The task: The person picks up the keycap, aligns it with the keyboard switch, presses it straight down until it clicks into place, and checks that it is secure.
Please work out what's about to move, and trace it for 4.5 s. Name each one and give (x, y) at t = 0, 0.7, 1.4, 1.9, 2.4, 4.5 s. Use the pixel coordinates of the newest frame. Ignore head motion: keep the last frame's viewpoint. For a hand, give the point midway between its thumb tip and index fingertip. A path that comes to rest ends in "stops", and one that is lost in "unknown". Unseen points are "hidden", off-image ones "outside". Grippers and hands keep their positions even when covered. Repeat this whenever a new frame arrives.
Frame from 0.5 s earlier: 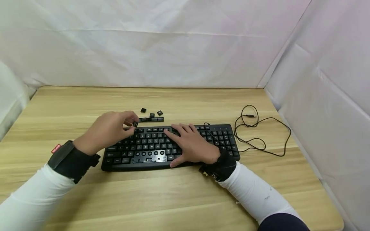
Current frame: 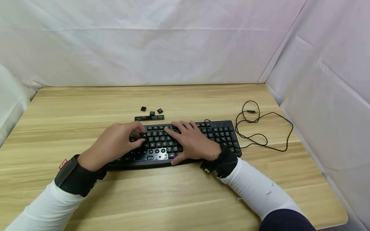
small black keycap: (142, 135) (141, 140) (143, 140) (144, 141) (149, 149) (151, 151)
left hand: (142, 137) (143, 141) (144, 143) (145, 143) (148, 150) (150, 113)

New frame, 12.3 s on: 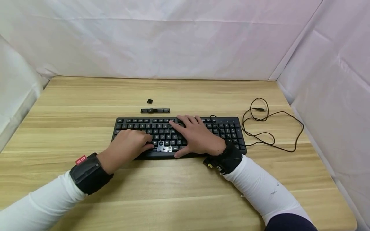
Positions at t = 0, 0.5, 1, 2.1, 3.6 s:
left hand: (150, 146) (148, 146) (148, 145) (150, 149) (150, 111)

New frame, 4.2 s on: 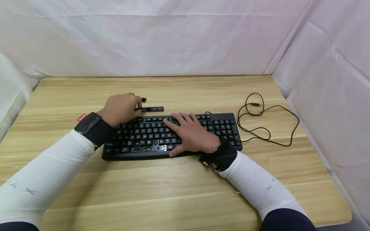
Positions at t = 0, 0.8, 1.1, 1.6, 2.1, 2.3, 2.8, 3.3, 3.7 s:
small black keycap: (138, 108) (137, 125) (136, 126) (136, 139) (136, 142) stops
left hand: (138, 110) (138, 128) (137, 130) (136, 141) (135, 145) (135, 146) (133, 150) (137, 128) (140, 104)

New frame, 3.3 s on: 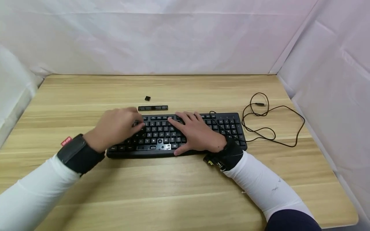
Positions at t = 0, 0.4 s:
left hand: (142, 126) (145, 103)

